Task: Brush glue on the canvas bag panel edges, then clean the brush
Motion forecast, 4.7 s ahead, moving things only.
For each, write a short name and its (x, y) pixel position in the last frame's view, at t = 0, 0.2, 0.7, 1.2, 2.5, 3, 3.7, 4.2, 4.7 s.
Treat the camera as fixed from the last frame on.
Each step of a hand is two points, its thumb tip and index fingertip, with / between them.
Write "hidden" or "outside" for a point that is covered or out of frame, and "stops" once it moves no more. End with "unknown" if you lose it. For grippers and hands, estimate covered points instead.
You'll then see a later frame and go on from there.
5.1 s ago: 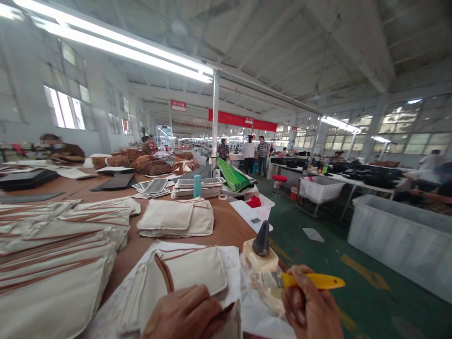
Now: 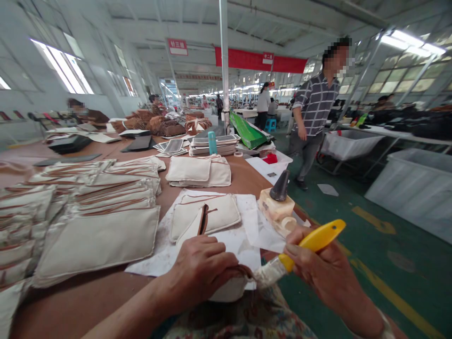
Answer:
yellow-handled glue brush: (297, 254) (298, 238) (360, 246) (325, 247) hidden hidden (293, 230) (271, 216) (288, 218)
cream canvas bag panel with brown trim: (215, 259) (216, 262) (233, 265) (192, 276) (219, 239) (217, 235) (217, 276) (223, 287) (225, 293)
left hand: (238, 272)/(235, 269) (238, 270)/(235, 268) (251, 244)/(240, 243) (198, 212)/(192, 221) (199, 235)/(206, 233) (209, 223)/(206, 231) (224, 236)/(224, 242) (236, 251)/(232, 260) (237, 260)/(238, 261)
right hand: (285, 241)/(289, 250) (288, 236)/(289, 244) (371, 241)/(363, 241) (323, 238)/(329, 250) unknown

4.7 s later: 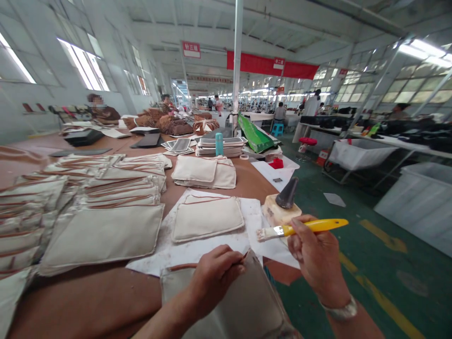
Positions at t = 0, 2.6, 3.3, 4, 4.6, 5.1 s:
yellow-handled glue brush: (298, 228) (327, 248) (320, 231) (340, 243) (322, 239) (307, 241)
cream canvas bag panel with brown trim: (227, 301) (113, 239) stops
cream canvas bag panel with brown trim: (208, 218) (215, 230) (232, 247) (238, 258) (241, 264) (247, 261)
left hand: (242, 268)/(242, 269) (234, 207)/(230, 209) (235, 226)/(231, 231) (249, 231)/(251, 236) (252, 240)/(255, 245) (258, 263)/(257, 266)
right hand: (293, 220)/(294, 225) (326, 238)/(326, 245) (313, 229)/(313, 233) (332, 236)/(332, 242) (303, 230)/(305, 235) (303, 233)/(306, 239)

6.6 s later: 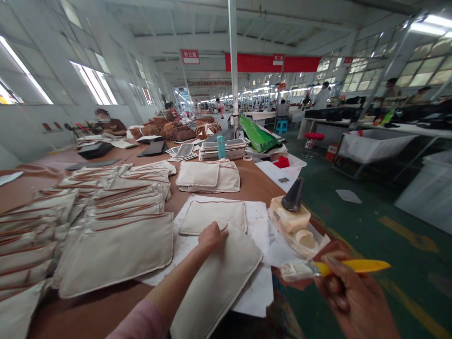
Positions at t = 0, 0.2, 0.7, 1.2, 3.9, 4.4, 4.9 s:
yellow-handled glue brush: (332, 268) (320, 259) (292, 239) (311, 238) hidden hidden hidden
cream canvas bag panel with brown trim: (215, 282) (215, 279) (227, 291) (237, 306) (115, 264) stops
cream canvas bag panel with brown trim: (212, 216) (212, 216) (212, 216) (212, 216) (212, 218) (209, 219) (222, 253)
left hand: (227, 231)/(220, 233) (230, 234)/(226, 238) (247, 261)/(240, 270) (250, 267)/(237, 279) (232, 204)/(230, 201) (220, 204)/(223, 201) (232, 242)/(226, 245)
right hand: (327, 259)/(332, 271) (317, 249)/(322, 256) (286, 229)/(289, 235) (297, 229)/(301, 235) unknown

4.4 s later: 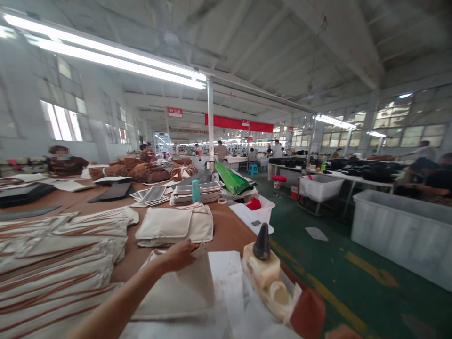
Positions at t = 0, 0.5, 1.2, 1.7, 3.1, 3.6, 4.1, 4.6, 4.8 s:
yellow-handled glue brush: hidden hidden (260, 295) (291, 303) (355, 335) (305, 326) (269, 294) (267, 292) (285, 289)
cream canvas bag panel with brown trim: (177, 284) (190, 330) outside outside outside outside outside outside outside
left hand: (192, 262)/(195, 257) (201, 313)/(194, 320) outside outside (165, 281)/(158, 297) (216, 319)/(211, 313) (225, 330)/(230, 328) outside outside

